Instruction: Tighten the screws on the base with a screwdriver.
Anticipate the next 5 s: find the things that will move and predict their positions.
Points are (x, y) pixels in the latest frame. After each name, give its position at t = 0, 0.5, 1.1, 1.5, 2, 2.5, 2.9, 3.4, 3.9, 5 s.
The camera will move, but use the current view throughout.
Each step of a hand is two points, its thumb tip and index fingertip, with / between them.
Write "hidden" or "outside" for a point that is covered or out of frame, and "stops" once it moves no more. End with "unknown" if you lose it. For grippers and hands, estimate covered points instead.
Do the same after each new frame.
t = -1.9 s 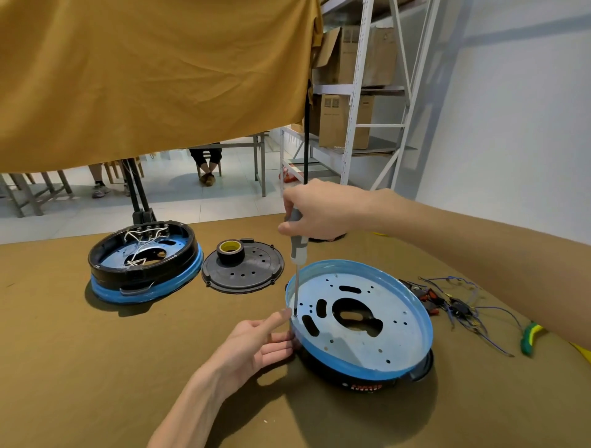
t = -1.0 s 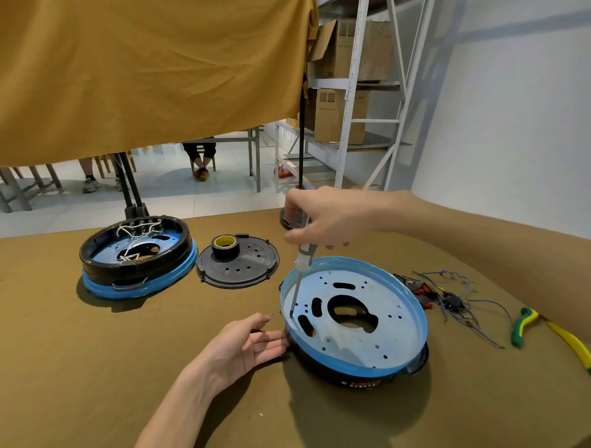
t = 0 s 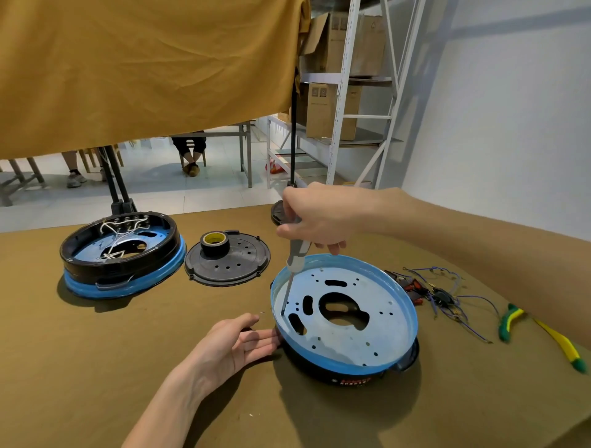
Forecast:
left hand: (262, 318)/(259, 319) (262, 319)/(260, 320) (266, 317)/(261, 317) (277, 303)/(253, 313) (286, 313)/(257, 316) stops
right hand: (279, 229)/(293, 218) (278, 232)/(291, 224) (279, 230)/(290, 222) (276, 228)/(298, 229) (285, 232)/(286, 215) (283, 242)/(279, 218) (282, 230)/(290, 219) (287, 229)/(296, 223) (290, 232)/(297, 225) (293, 245)/(302, 229)

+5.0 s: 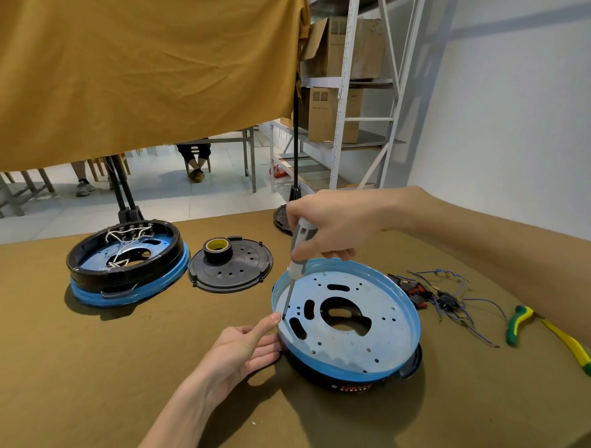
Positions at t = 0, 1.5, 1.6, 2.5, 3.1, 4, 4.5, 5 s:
grey and white screwdriver: (296, 267) (371, 253) (400, 258) (422, 343) stops
blue and black round base without wires: (346, 323) (346, 327) (340, 326) (305, 302) (316, 305) (314, 301) (328, 306) (339, 324)
small metal screw: hidden hidden hidden hidden (380, 271) (356, 286) (339, 299) (316, 295)
left hand: (284, 318)/(260, 322) (298, 325)/(270, 320) (287, 333)/(271, 326) (274, 310)/(250, 294) (313, 345)/(263, 283) (302, 359)/(310, 328) (273, 302)/(264, 289) (275, 301)/(281, 285)
right hand: (292, 251)/(301, 235) (376, 272)/(365, 268) (398, 270)/(397, 273) (401, 287)/(402, 292) (388, 275)/(385, 277) (357, 290)/(347, 280) (333, 304)/(333, 297) (313, 283)/(319, 279)

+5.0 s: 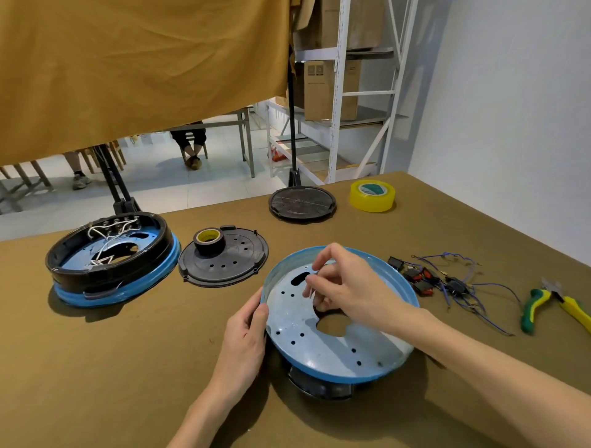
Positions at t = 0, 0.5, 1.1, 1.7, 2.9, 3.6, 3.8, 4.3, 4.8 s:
small metal screw: (312, 289) (282, 324) (276, 330) hidden (283, 330) (273, 322) (269, 325) (264, 326) (267, 323)
left hand: (267, 298)/(273, 279) (262, 301)/(269, 288) (263, 301)/(269, 288) (277, 312)/(273, 283) (260, 330)/(265, 276) (260, 323)/(268, 274) stops
right hand: (308, 276)/(315, 271) (279, 316)/(280, 311) (272, 318)/(270, 317) (319, 257)/(317, 253) (277, 337)/(274, 316) (272, 327)/(269, 311) (266, 330)/(264, 310) (262, 331)/(264, 324) (267, 316)/(272, 310)

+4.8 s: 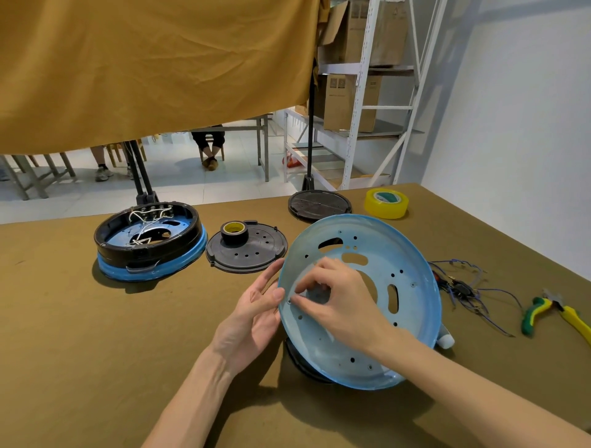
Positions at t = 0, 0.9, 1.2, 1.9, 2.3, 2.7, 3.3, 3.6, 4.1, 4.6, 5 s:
blue and black round base without wires: (358, 302) (358, 302) (361, 292) (333, 243) (322, 237) (339, 258) (336, 274) stops
left hand: (291, 296)/(290, 264) (273, 311)/(291, 282) (304, 323)/(306, 292) (315, 281)/(314, 277) (294, 248)/(307, 243) (296, 258)/(309, 257) (297, 289)/(302, 289) (301, 292)/(300, 289) (306, 298)/(305, 293) (311, 296)/(316, 292) (315, 292)/(323, 291)
right hand: (292, 294)/(297, 290) (314, 361)/(304, 322) (340, 350)/(330, 323) (370, 268)/(374, 245) (329, 264)/(326, 237) (325, 258)/(322, 237) (418, 262)/(422, 265) (416, 268)/(418, 268) (407, 269)/(415, 273) (329, 250)/(327, 245) (324, 258)/(319, 255)

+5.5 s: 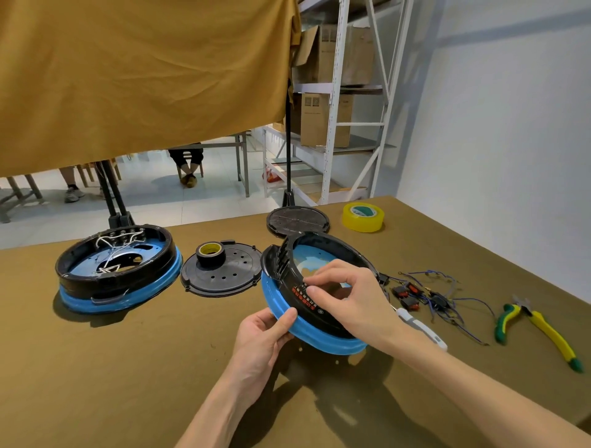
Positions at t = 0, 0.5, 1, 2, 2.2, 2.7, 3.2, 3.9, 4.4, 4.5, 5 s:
grey and white screwdriver: (406, 317) (406, 317) (406, 317) (406, 317) (406, 317) (406, 317) (406, 317) (406, 317) (418, 306) (421, 304) (433, 294)
blue and black round base without wires: (319, 293) (318, 255) (338, 273) (332, 291) (333, 290) (326, 290) (329, 310) (331, 312) (327, 312) (328, 313) (323, 314)
left hand: (295, 311)/(301, 304) (320, 259)/(319, 252) (346, 300)/(348, 285) (311, 300)/(305, 331) (311, 302)/(302, 325) (294, 301)/(289, 326) (274, 301)/(272, 316) (273, 306)/(271, 320) (269, 306)/(265, 316) (269, 307)/(266, 317) (265, 308)/(260, 318)
right hand: (310, 286)/(304, 276) (340, 270)/(347, 244) (362, 309)/(351, 315) (319, 311)/(307, 334) (316, 310)/(302, 334) (330, 304)/(332, 314) (290, 313)/(287, 307) (273, 303)/(267, 301) (393, 285)/(391, 282) (402, 294)/(406, 298) (431, 296)/(436, 290)

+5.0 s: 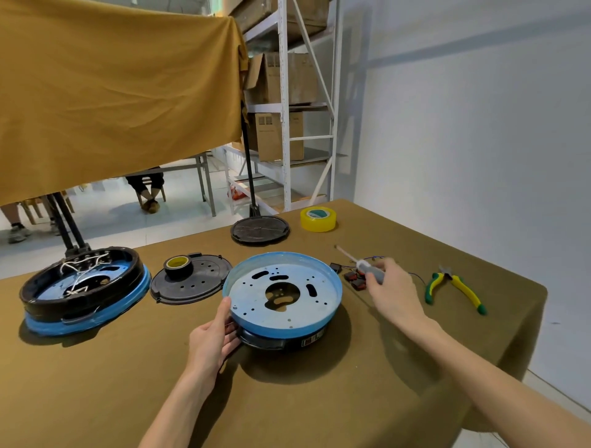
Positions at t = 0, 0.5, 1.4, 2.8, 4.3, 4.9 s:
grey and white screwdriver: (365, 267) (279, 253) (244, 248) (235, 255) (239, 257) (253, 236)
left hand: (230, 300)/(228, 314) (232, 300)/(235, 313) (232, 300)/(237, 314) (231, 299)/(240, 313) (231, 300)/(232, 315) (227, 320)/(230, 313)
right hand: (367, 271)/(371, 266) (282, 229)/(291, 212) (240, 230)/(242, 206) (212, 234)/(230, 228) (232, 246)/(234, 236) (243, 217)/(254, 216)

